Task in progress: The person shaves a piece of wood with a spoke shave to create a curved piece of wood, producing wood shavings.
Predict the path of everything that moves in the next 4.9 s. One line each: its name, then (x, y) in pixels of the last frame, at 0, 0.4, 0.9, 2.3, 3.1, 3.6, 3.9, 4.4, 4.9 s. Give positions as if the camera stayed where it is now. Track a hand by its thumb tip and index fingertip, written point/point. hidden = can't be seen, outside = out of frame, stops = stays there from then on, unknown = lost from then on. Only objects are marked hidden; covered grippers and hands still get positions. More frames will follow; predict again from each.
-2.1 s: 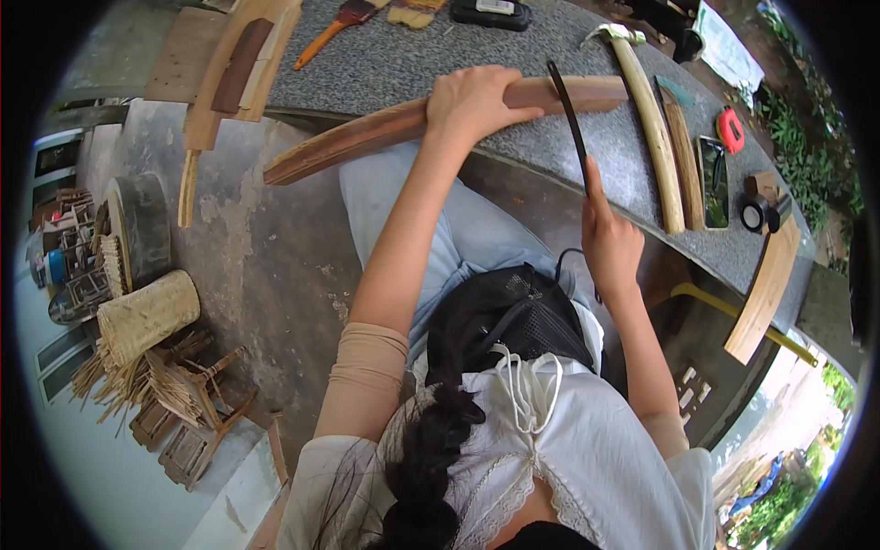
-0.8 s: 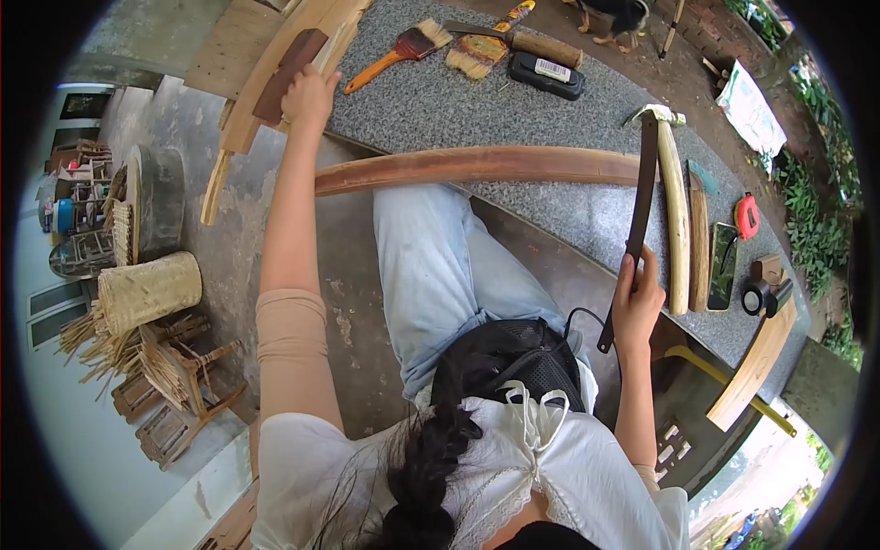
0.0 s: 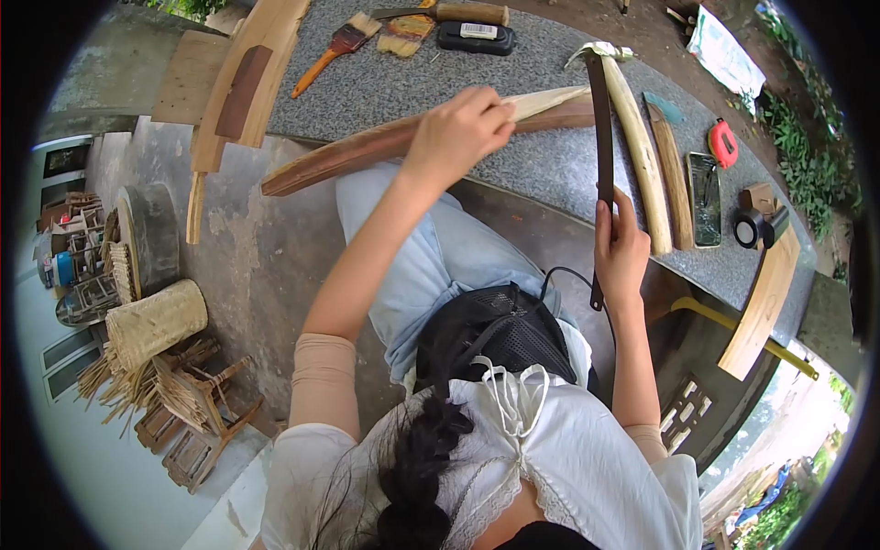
dark hacksaw blade: (605, 165) (590, 166) (562, 143) (572, 140) (566, 154) (575, 176) (580, 157) (566, 139) (581, 132)
pale tapered wood strip: (523, 106) (547, 112) (546, 110) (554, 115) (544, 108) (536, 114) (533, 109) stops
left hand: (511, 126)/(512, 113) (526, 129)/(526, 96) (525, 128)/(518, 94) (533, 101)/(524, 88) (542, 116)/(518, 97) (543, 121)/(520, 97) (539, 121)/(516, 94) (538, 108)/(518, 92) (538, 106)/(524, 94)
right hand: (600, 207)/(608, 192) (587, 203)/(595, 188) (564, 180)/(573, 163) (570, 160)/(581, 157) (561, 184)/(574, 181) (571, 203)/(582, 204) (579, 191)/(577, 187) (565, 176)/(572, 174) (578, 177)/(585, 173)

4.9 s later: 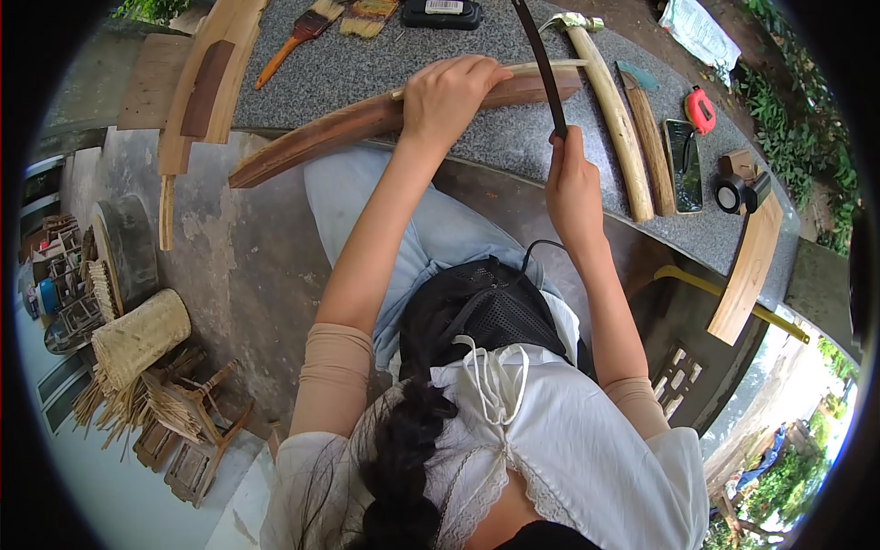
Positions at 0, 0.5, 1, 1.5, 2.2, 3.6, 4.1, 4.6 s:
dark hacksaw blade: (554, 99) (551, 130) (552, 125) (535, 90) (551, 127) (706, 176) (721, 181) (730, 175)
right hand: (553, 144)/(560, 141) (552, 165)/(558, 159) (556, 171)/(561, 165) (547, 136)/(549, 126) (556, 166)/(558, 155) (696, 201)/(699, 199) (709, 201)/(710, 203) (715, 195)/(715, 193)

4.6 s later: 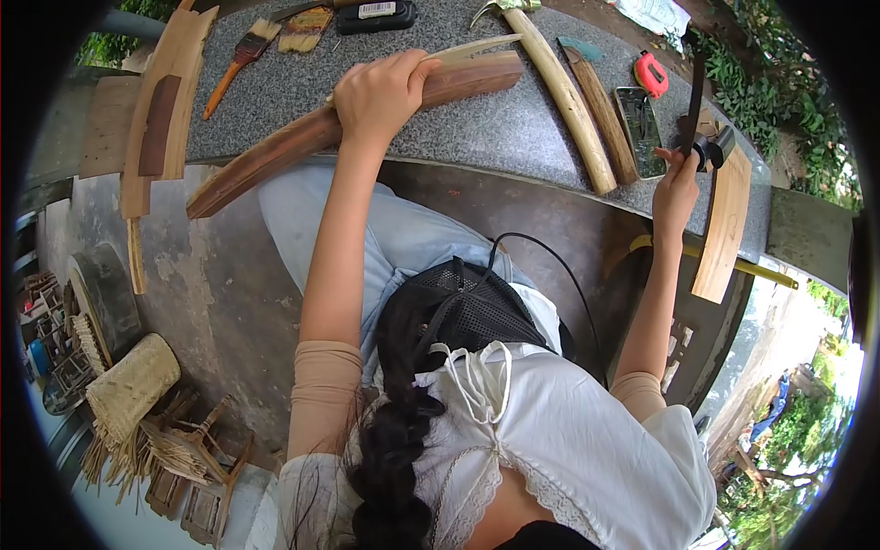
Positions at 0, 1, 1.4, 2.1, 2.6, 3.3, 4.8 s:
dark hacksaw blade: (690, 132) (489, 106) (488, 106) (455, 60) (477, 92) (468, 92) (472, 103)
pale tapered wood strip: (439, 56) (435, 61) (435, 59) (434, 64) (433, 65) (417, 54) (421, 64)
left hand: (435, 61)/(418, 64) (437, 65)/(422, 65) (435, 65)/(421, 66) (436, 69)/(422, 72) (432, 67)/(422, 70) (413, 60)/(403, 68) (412, 67)/(402, 74)
right hand: (677, 155)/(677, 153) (499, 145)/(504, 140) (494, 141)/(499, 132) (471, 100)/(471, 92) (488, 128)/(492, 123) (486, 135)/(490, 128) (491, 150)/(490, 137)

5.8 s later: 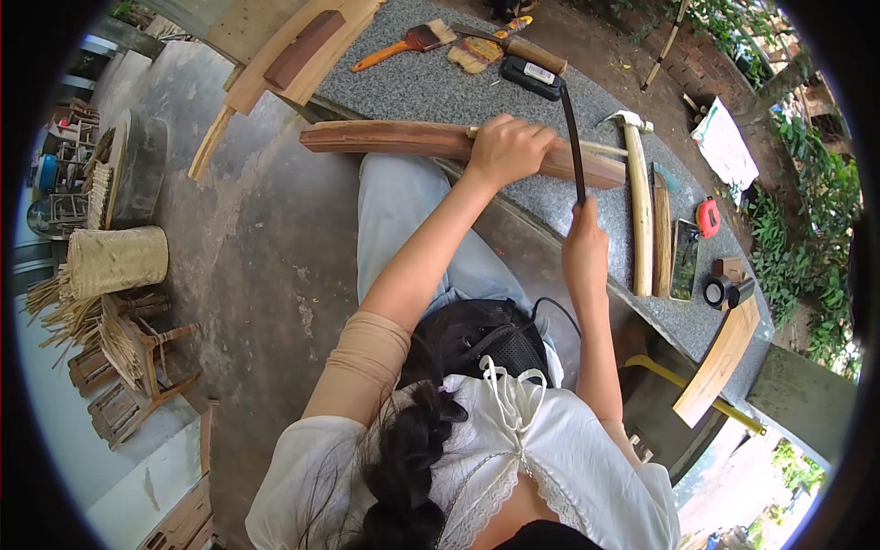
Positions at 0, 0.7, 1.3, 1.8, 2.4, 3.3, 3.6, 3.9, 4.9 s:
dark hacksaw blade: (579, 176) (581, 196) (578, 162) (574, 137) (582, 192) (582, 187) (576, 145) (581, 175) (578, 149)
right hand: (577, 214)/(580, 211) (577, 224)/(581, 220) (578, 193)/(581, 192) (573, 174)/(577, 173) (577, 220)/(581, 216) (579, 221)/(582, 218) (575, 183)/(579, 182) (578, 206)/(581, 207) (577, 180)/(579, 179)

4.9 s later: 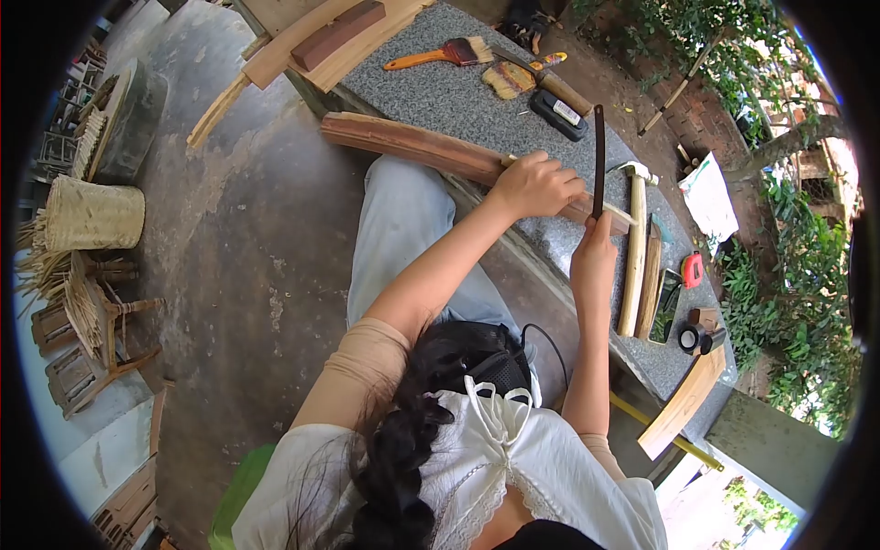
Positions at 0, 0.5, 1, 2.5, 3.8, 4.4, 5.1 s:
dark hacksaw blade: (598, 195) (596, 190) (597, 204) (600, 206) (593, 239) (595, 210) (592, 255)
right hand: (591, 224)/(593, 224) (589, 218)/(590, 219) (591, 212)/(580, 216) (604, 207)/(597, 210) (584, 269)/(589, 267) (589, 241)/(592, 239) (582, 288)/(587, 283)

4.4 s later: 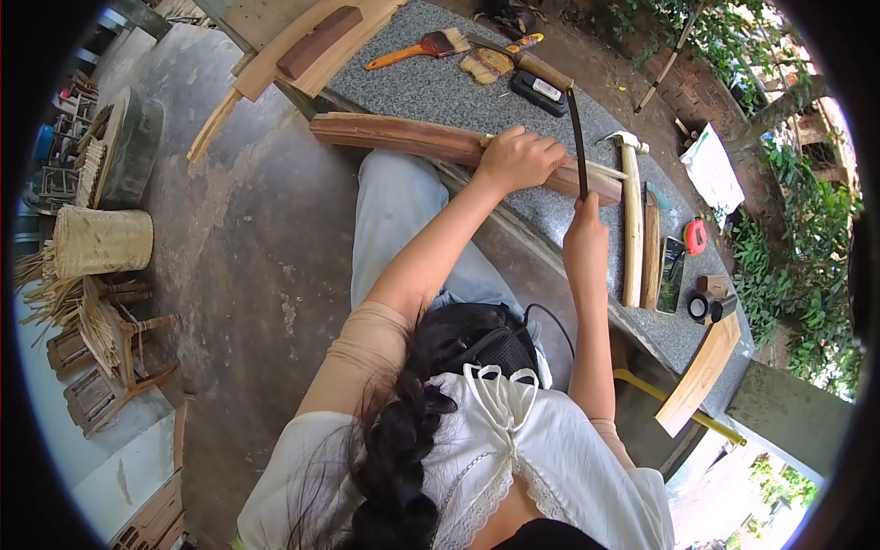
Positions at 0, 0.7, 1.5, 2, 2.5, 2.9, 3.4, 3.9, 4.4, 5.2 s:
dark hacksaw blade: (582, 179) (585, 225) (584, 237) (584, 231) (583, 210) (584, 220) (582, 201) (581, 183) (583, 170) (582, 198)
right hand: (579, 210)/(582, 207) (578, 259)/(582, 254) (578, 265)/(581, 263) (579, 259)/(582, 257) (578, 240)/(582, 238) (580, 247)/(583, 249) (578, 230)/(581, 228) (581, 215)/(582, 213) (580, 203)/(582, 200) (577, 230)/(579, 226)

